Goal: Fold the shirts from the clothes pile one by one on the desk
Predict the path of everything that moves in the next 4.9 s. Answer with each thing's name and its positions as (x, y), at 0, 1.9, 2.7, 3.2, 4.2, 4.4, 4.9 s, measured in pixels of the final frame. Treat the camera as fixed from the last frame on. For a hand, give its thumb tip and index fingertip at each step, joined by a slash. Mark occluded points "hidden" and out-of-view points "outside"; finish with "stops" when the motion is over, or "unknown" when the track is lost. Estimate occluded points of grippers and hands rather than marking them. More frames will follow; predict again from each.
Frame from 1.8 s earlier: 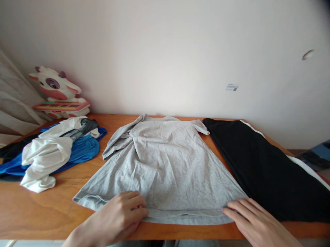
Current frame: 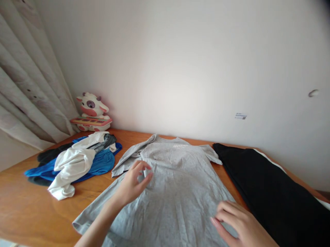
gray t-shirt: (173, 189) (173, 183) (169, 179) (166, 173) (169, 180) (173, 179) (168, 174)
left hand: (150, 173)/(150, 171) (171, 168)/(162, 168) (143, 148)/(145, 152) (137, 140)/(141, 141) (129, 163)/(131, 151) (145, 160)/(149, 150) (181, 170)/(180, 162)

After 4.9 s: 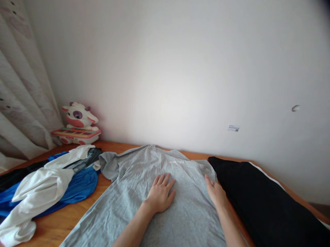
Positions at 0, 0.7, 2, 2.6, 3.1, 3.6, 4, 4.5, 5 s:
gray t-shirt: (160, 198) (153, 197) (155, 205) (155, 205) (157, 203) (157, 203) (155, 206) (153, 204) (158, 201)
left hand: (175, 192)/(174, 181) (177, 197)/(177, 184) (172, 184)/(174, 178) (171, 185)/(173, 180) (174, 169)/(172, 177) unknown
right hand: (206, 175)/(205, 180) (198, 157)/(200, 156) (208, 180)/(207, 180) (198, 178)/(199, 178) (197, 179)/(198, 182) (198, 179)/(199, 182) (185, 185)/(189, 187) (184, 187)/(182, 187) unknown

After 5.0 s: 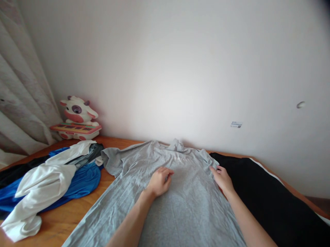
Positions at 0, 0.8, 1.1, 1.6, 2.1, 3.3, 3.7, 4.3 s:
left hand: (170, 177)/(176, 175) (176, 185)/(179, 179) (176, 186)/(180, 180) (177, 187)/(180, 180) (178, 188)/(181, 179) (126, 166)/(128, 163) unknown

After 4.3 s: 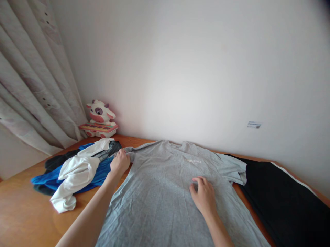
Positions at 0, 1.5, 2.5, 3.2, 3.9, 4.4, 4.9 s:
gray t-shirt: (173, 192) (175, 203) (177, 189) (176, 187) (177, 187) (179, 190) (176, 190)
left hand: (128, 154)/(125, 153) (125, 194)/(124, 187) (126, 160)/(122, 156) (130, 155)/(132, 151) (143, 184)/(149, 165) (139, 177)/(143, 171) (139, 167)/(140, 169)

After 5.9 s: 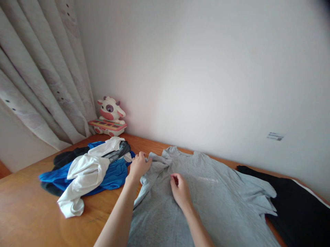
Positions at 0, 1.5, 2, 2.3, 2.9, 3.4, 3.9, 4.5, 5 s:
gray t-shirt: (193, 200) (193, 198) (195, 201) (194, 203) (194, 208) (196, 208) (191, 207) (191, 206) (196, 194)
left hand: (149, 158)/(146, 155) (149, 134)/(144, 138) (167, 144)/(165, 147) (162, 174)/(158, 164) (160, 191)/(158, 181) (149, 194)/(152, 182) (137, 185)/(139, 181) (147, 200)/(154, 193) (162, 152)/(163, 148)
right hand: (171, 175)/(169, 175) (158, 186)/(158, 176) (168, 172)/(165, 167) (174, 169)/(173, 170) (186, 166)/(177, 168) (176, 167)/(177, 167) (167, 153)/(167, 159) (178, 166)/(178, 169) (181, 174)/(183, 167)

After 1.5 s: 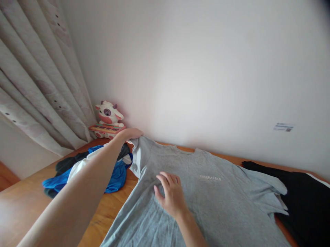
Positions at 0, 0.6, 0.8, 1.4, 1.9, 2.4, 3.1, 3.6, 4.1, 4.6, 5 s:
gray t-shirt: (193, 199) (192, 203) (193, 204) (192, 210) (195, 209) (190, 209) (190, 208) (197, 195) (197, 191) (195, 198) (195, 198)
left hand: (145, 135)/(141, 139) (161, 145)/(160, 148) (158, 176)/(156, 165) (155, 194)/(154, 183) (147, 196)/(150, 184) (134, 187)/(136, 184) (143, 204)/(150, 195) (160, 153)/(161, 148) (164, 149)/(161, 149) (164, 153)/(166, 153) (167, 156)/(169, 154)
right hand: (155, 187)/(155, 177) (164, 173)/(162, 167) (171, 169)/(171, 170) (184, 166)/(176, 169) (173, 168)/(175, 167) (164, 154)/(164, 159) (177, 166)/(177, 169) (179, 175)/(182, 166) (174, 174)/(174, 169) (167, 174)/(164, 172) (176, 173)/(176, 169)

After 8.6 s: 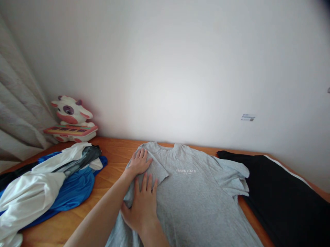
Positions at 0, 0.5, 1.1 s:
left hand: (150, 159)/(146, 151) (153, 155)/(147, 148) (161, 174)/(161, 164)
right hand: (119, 202)/(137, 178) (124, 211)/(134, 188) (168, 173)/(164, 172)

